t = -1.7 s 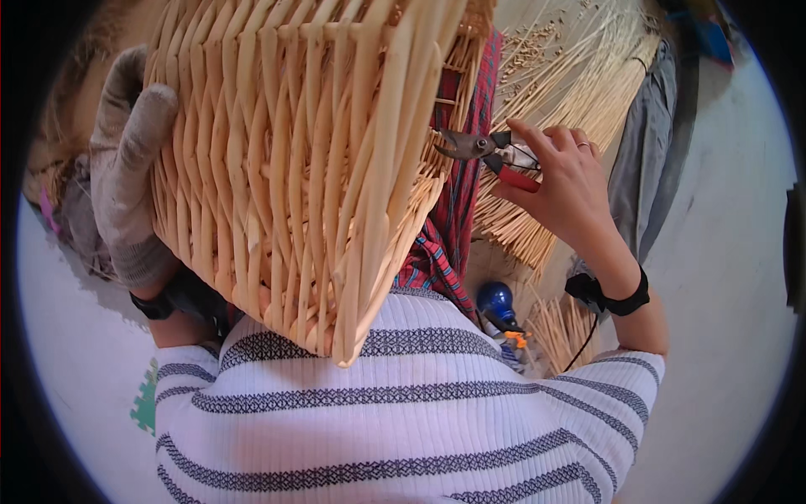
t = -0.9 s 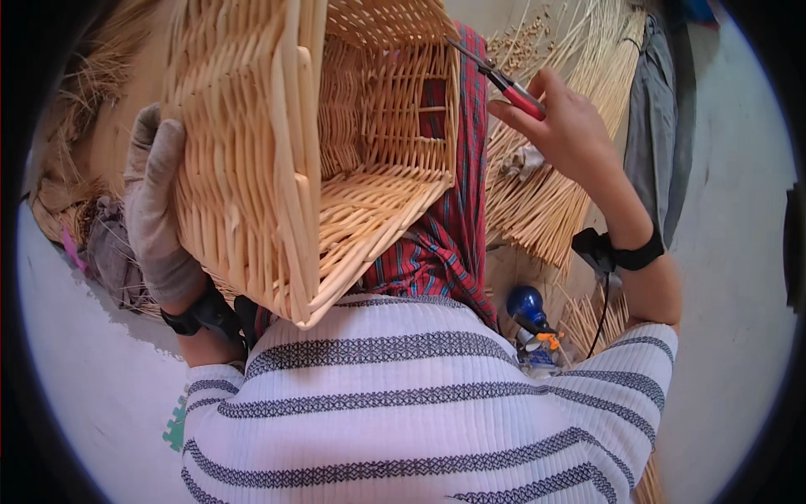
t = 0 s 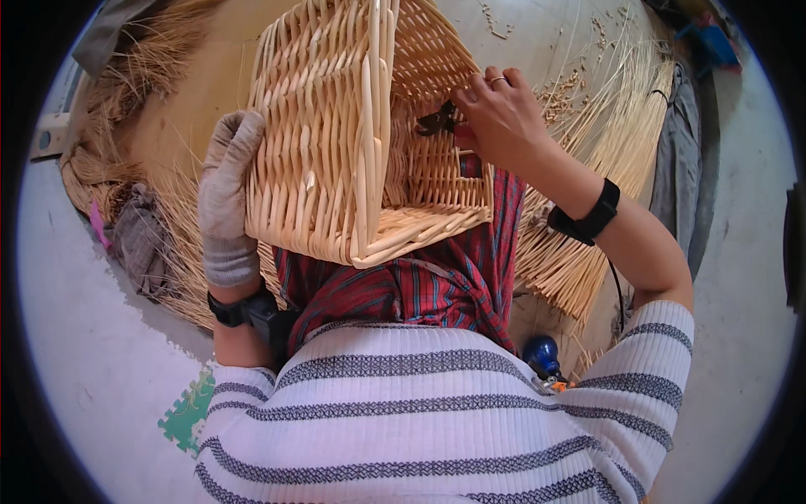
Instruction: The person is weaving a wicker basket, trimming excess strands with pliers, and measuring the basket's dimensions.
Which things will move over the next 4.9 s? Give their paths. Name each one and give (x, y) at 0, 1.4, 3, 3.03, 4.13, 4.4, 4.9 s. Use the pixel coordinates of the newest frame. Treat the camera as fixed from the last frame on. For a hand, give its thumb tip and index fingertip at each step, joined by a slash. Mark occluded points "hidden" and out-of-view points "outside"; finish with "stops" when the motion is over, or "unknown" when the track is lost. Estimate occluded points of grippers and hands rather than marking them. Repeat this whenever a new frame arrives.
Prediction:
rectangular wicker basket: (365, 132) (363, 142) (355, 187) (355, 187) (355, 184) (350, 183) (349, 188)
red-handled pruning shears: (451, 122) (443, 132) (434, 183) (434, 184) (406, 207) (396, 202) (398, 203)
left hand: (249, 122)/(259, 118) (243, 121)/(259, 110) (241, 197)/(234, 151) (241, 198)/(234, 152) (233, 178)/(240, 150) (218, 143)/(252, 118) (216, 171)/(233, 156)
right hand: (463, 136)/(465, 94) (466, 154)/(447, 103) (438, 219)/(471, 180) (440, 218)/(466, 177) (419, 245)/(460, 209) (419, 234)/(449, 199) (429, 232)/(423, 186)

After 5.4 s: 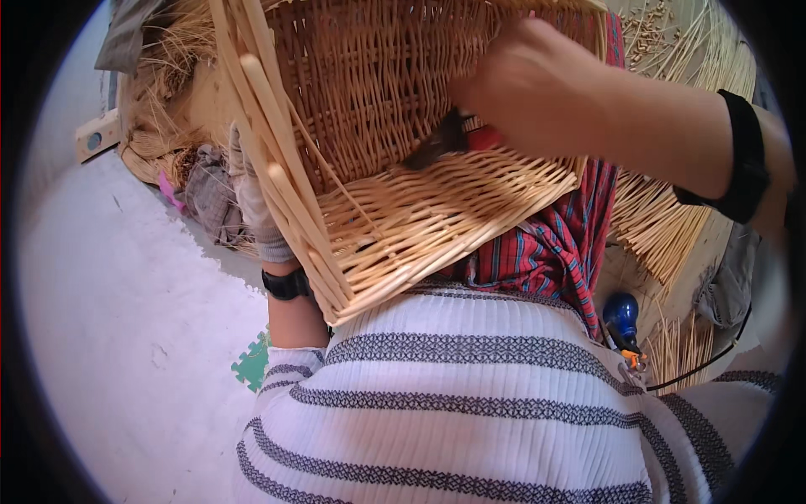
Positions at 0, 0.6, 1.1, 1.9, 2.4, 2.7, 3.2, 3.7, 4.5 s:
rectangular wicker basket: (397, 132) (392, 138) (426, 123) (424, 132) (422, 151) (415, 156) (427, 145) (430, 139) hidden
red-handled pruning shears: (453, 135) (402, 151) (470, 197) (498, 197) (480, 270) (483, 271) (512, 227) (544, 171) (597, 211)
left hand: (253, 174)/(272, 142) (247, 173)/(268, 143) (262, 137)/(277, 112) (256, 153)/(275, 125) (255, 150)/(265, 115) (240, 159)/(255, 121) (234, 162)/(251, 113) (243, 156)/(263, 118) unknown
right hand: (503, 135)/(492, 89) (456, 175)/(450, 116) (515, 221)/(486, 151) (537, 222)/(562, 178) (505, 319)/(560, 271) (511, 312)/(562, 278) (542, 250)/(549, 191) (556, 210)/(572, 175) (583, 250)/(597, 216)

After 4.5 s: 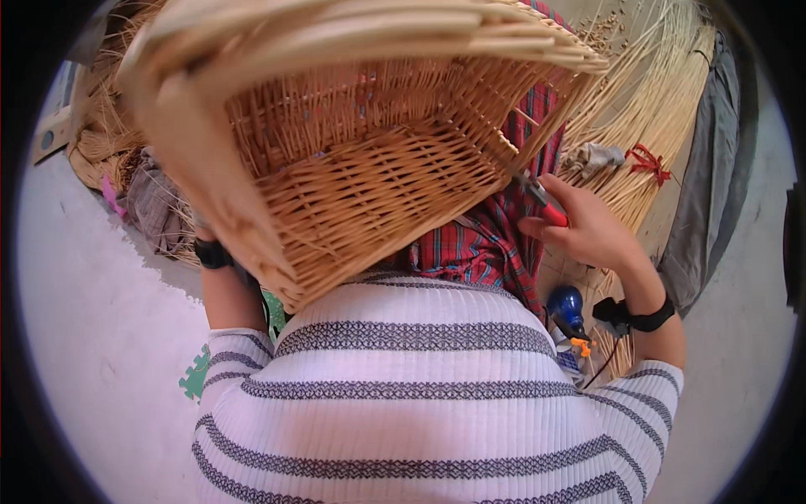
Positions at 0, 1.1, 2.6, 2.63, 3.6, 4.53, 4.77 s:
rectangular wicker basket: hidden hidden hidden hidden (364, 102) (442, 113) (439, 121)
red-handled pruning shears: (536, 193) (504, 205) (520, 212) (517, 213) (530, 141) (526, 223) (481, 240)
right hand: (525, 229)/(537, 198) (508, 233)/(536, 197) (541, 251)/(553, 205) (536, 251)/(547, 204) (504, 166)/(505, 190) (532, 264)/(543, 201) (506, 269)/(503, 204)

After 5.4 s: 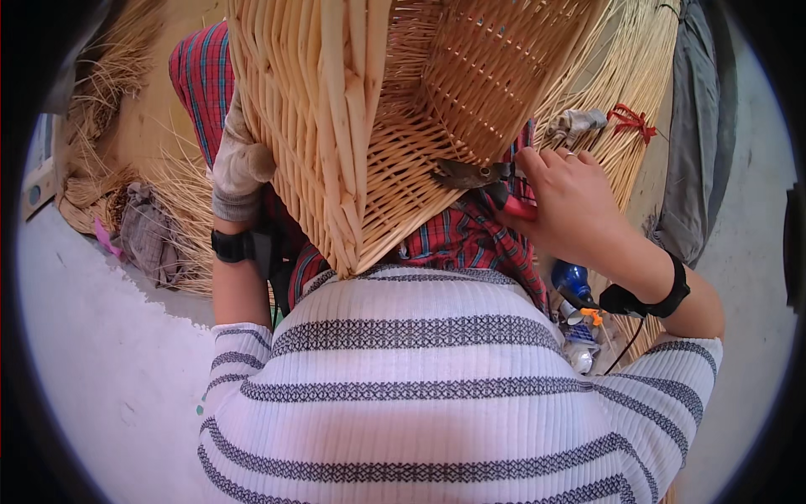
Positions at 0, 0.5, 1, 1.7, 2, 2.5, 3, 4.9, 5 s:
rectangular wicker basket: (401, 101) (398, 102) (388, 103) (386, 108) (372, 95) (368, 94) (358, 96) hidden (373, 98)
red-handled pruning shears: (494, 180) (493, 176) (491, 153) (495, 136) (423, 121) (399, 114) (394, 107) (476, 169) (499, 152)
left hand: (233, 134)/(270, 95) (235, 132)/(275, 94) (263, 135)/(266, 88) (254, 160)/(269, 70) (261, 140)/(259, 66) (261, 136)/(256, 67) (258, 144)/(250, 71) unknown
right hand: (512, 208)/(531, 169) (513, 207)/(526, 159) (519, 175)/(535, 145) (515, 169)/(541, 155) (466, 134)/(472, 116) (442, 122)/(435, 98) (452, 134)/(440, 108) (461, 208)/(492, 222) (464, 193)/(483, 224)

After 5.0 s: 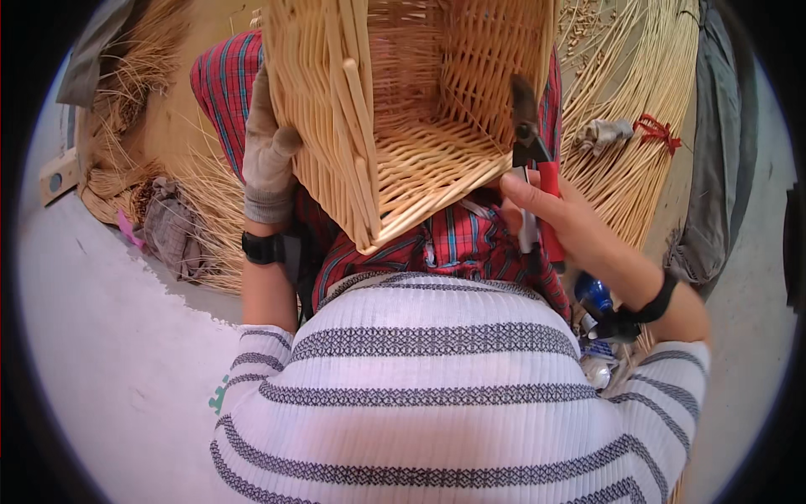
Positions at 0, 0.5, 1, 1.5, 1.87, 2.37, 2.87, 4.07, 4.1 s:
rectangular wicker basket: (405, 101) (371, 72) (373, 81) (385, 61) (389, 62) (385, 60) (392, 66) (349, 108) (347, 105)
red-handled pruning shears: (529, 157) (555, 45) (576, 90) (546, 56) (527, 49) (526, 60) (541, 69) (423, 108) (425, 105)
left hand: (294, 133)/(280, 62) (199, 161)/(220, 107) (173, 129)/(197, 68) (184, 125)/(210, 47) (213, 128)/(208, 49) (214, 133)/(207, 58) (217, 122)/(213, 52) (220, 189)/(226, 134) (219, 187)/(226, 132)
right hand: (494, 198)/(512, 230) (525, 73)/(538, 47) (562, 110)/(574, 90) (581, 82)/(562, 36) (549, 80)/(546, 45) (541, 94)/(544, 63) (576, 102)/(562, 50) (473, 128)/(452, 81) (473, 119)/(448, 76)

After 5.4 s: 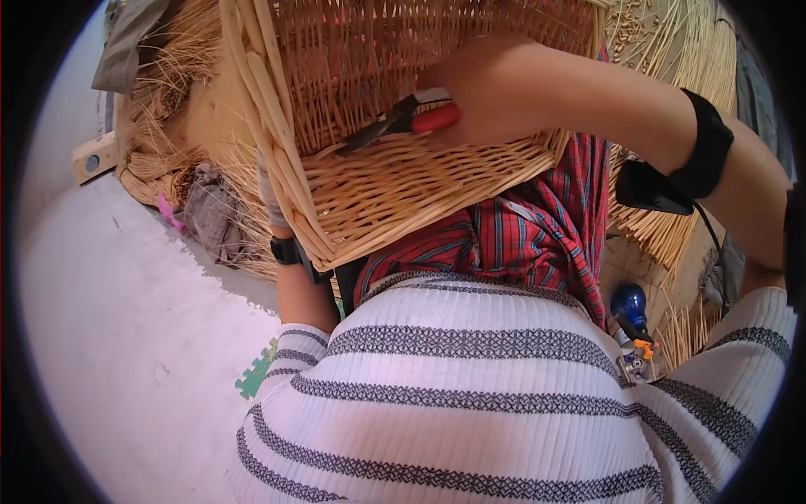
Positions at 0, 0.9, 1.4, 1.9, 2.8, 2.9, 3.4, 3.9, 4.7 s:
rectangular wicker basket: (403, 107) (429, 120) (431, 125) (434, 116) (432, 108) (434, 112) (429, 111) (441, 108) (428, 65)
red-handled pruning shears: (401, 118) (539, 204) (524, 241) (501, 212) (483, 222) (484, 232) (500, 225) (507, 192) (678, 168)
left hand: (277, 155)/(289, 137) (277, 163)/(296, 149) (259, 160)/(290, 137) (264, 174)/(265, 94) (268, 149)/(271, 82) (256, 148)/(272, 89) (259, 138)/(269, 76) (269, 127)/(274, 68) (292, 130)/(294, 103)
right hand: (444, 142)/(447, 98) (568, 233)/(559, 165) (542, 283)/(582, 251) (538, 242)/(527, 166) (538, 266)/(552, 201) (541, 269)/(562, 210) (543, 251)/(575, 202) (548, 195)/(540, 152) (654, 132)/(672, 128)

